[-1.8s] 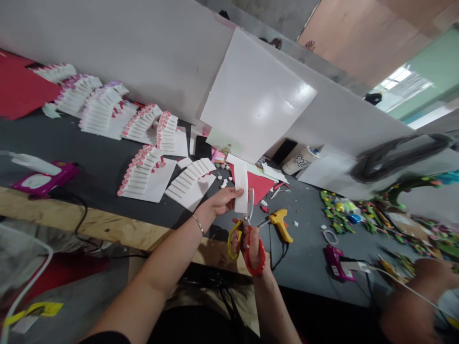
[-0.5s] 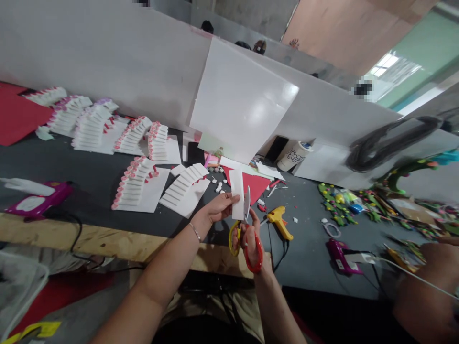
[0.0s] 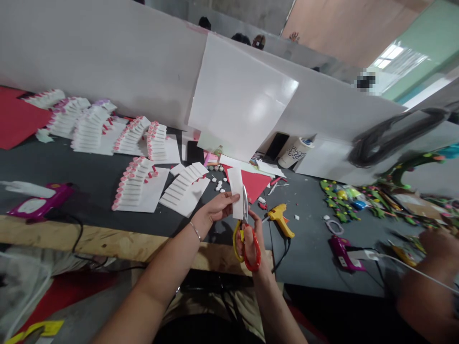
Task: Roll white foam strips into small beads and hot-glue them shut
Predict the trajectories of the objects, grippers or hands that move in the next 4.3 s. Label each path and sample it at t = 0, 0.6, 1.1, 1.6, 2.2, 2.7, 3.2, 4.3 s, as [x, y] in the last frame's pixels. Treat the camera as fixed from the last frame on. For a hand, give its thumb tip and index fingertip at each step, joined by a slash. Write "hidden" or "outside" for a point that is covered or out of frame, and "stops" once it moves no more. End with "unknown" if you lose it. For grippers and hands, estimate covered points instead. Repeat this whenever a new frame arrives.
scissors with red and yellow handles: [245, 229] [249, 225] [249, 226] [255, 222] [254, 222] [261, 220] hidden [307, 216]
stack of white foam strips: [237, 192] [241, 196] [241, 196] [245, 199] [245, 200] [243, 199] [231, 193] [239, 194]
left hand: [241, 197]/[241, 200] [247, 203]/[245, 206] [247, 204]/[247, 206] [251, 210]/[247, 212] [252, 211]/[246, 214] [248, 204]/[247, 207] [240, 194]/[236, 193] [238, 195]/[237, 192]
right hand: [242, 223]/[245, 213] [250, 219]/[254, 205] [248, 219]/[252, 208] [261, 218]/[259, 202] [257, 215]/[257, 203] [260, 218]/[268, 204] unknown

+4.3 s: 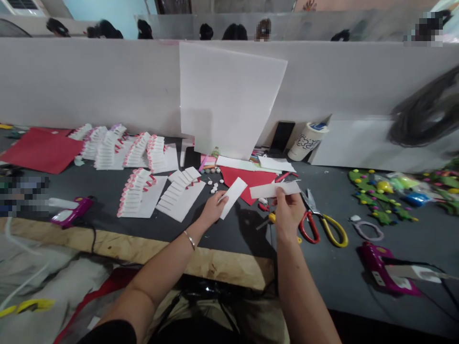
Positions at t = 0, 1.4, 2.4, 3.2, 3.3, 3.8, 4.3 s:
stack of white foam strips: [232, 197] [242, 199] stops
single white foam strip: [275, 189] [219, 236] stops
left hand: [230, 198]/[231, 195] [206, 240]/[209, 239] [199, 235]/[197, 238] [199, 234]/[194, 238] [199, 235]/[194, 239] [200, 242]/[208, 240] [205, 250]/[213, 243]
right hand: [277, 187]/[276, 192] [234, 244]/[233, 243] [234, 239]/[239, 243] [233, 237]/[240, 244] [233, 237]/[241, 244] [238, 237]/[236, 236] [224, 255]/[215, 241]

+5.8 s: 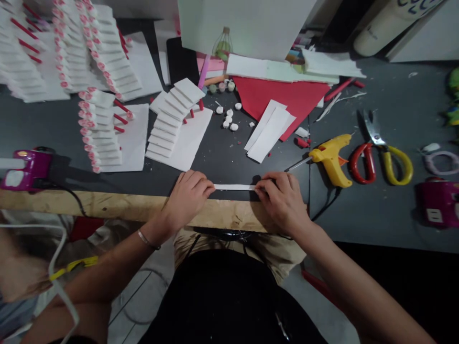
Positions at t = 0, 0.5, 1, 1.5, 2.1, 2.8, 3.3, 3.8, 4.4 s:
left hand: [213, 188]/[211, 190] [213, 187]/[208, 189] [211, 188]/[233, 190] [212, 189]/[231, 191] [190, 194]/[209, 191] [214, 191]/[211, 193] [221, 189]/[217, 190] [221, 185]/[216, 186] [220, 187]/[221, 190]
right hand: [258, 187]/[256, 188] [258, 188]/[264, 190] [257, 186]/[264, 181] [249, 203]/[233, 191] [260, 201]/[248, 190] [254, 195]/[246, 192] [252, 191]/[248, 190] [253, 183]/[253, 186] [258, 186]/[254, 189]

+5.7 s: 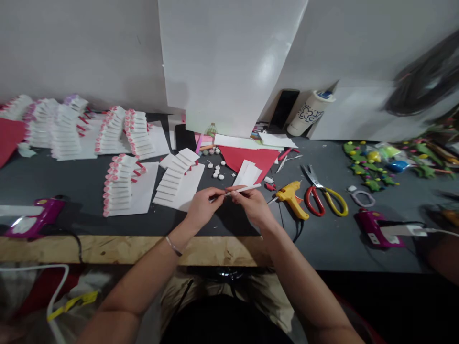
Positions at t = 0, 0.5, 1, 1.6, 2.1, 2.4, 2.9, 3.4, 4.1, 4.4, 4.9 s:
single white foam strip: [242, 189] [244, 193] [240, 192] [239, 191] [242, 188] [242, 187] [248, 185] [251, 185] [253, 184] [255, 187] [255, 189]
right hand: [230, 193]/[227, 191] [236, 194]/[233, 191] [237, 193]/[234, 188] [251, 185]/[247, 188] [225, 198]/[226, 196] [227, 196]/[227, 195] [233, 192]/[233, 193] [234, 191]/[233, 193] [237, 189]/[237, 190] [236, 191]/[235, 193] [234, 192]/[232, 194]

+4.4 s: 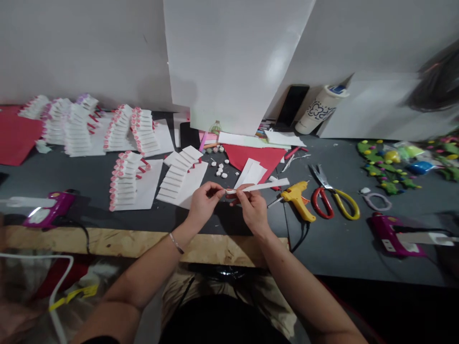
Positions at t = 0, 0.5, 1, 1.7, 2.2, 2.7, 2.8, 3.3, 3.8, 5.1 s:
single white foam strip: [258, 186] [258, 188] [261, 186] [261, 191] [259, 196] [260, 191] [261, 189] [260, 199] [256, 197] [258, 186]
left hand: [225, 190]/[222, 192] [226, 190]/[226, 190] [230, 195]/[228, 196] [228, 194]/[223, 193] [228, 194]/[225, 192] [229, 194]/[226, 194] [230, 195]/[227, 195] [230, 195]/[225, 195] [228, 194]/[226, 192] [231, 197]/[226, 193]
right hand: [238, 189]/[237, 191] [236, 191]/[234, 193] [240, 188]/[239, 192] [238, 194]/[236, 196] [236, 195]/[231, 196] [237, 193]/[233, 194] [238, 191]/[235, 194] [235, 196]/[230, 197] [233, 195]/[227, 197] [236, 192]/[234, 194]

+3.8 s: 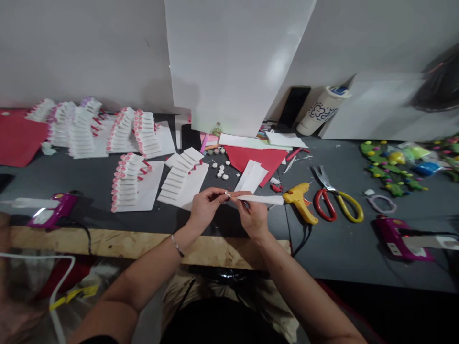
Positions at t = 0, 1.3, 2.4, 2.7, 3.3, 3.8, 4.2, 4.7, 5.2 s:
single white foam strip: [257, 199] [259, 188] [258, 186] [256, 190] [258, 190] [259, 195] [259, 191] [257, 191] [257, 187]
right hand: [234, 197]/[228, 198] [237, 193]/[235, 196] [236, 193]/[235, 194] [233, 195]/[233, 196] [236, 193]/[236, 193] stops

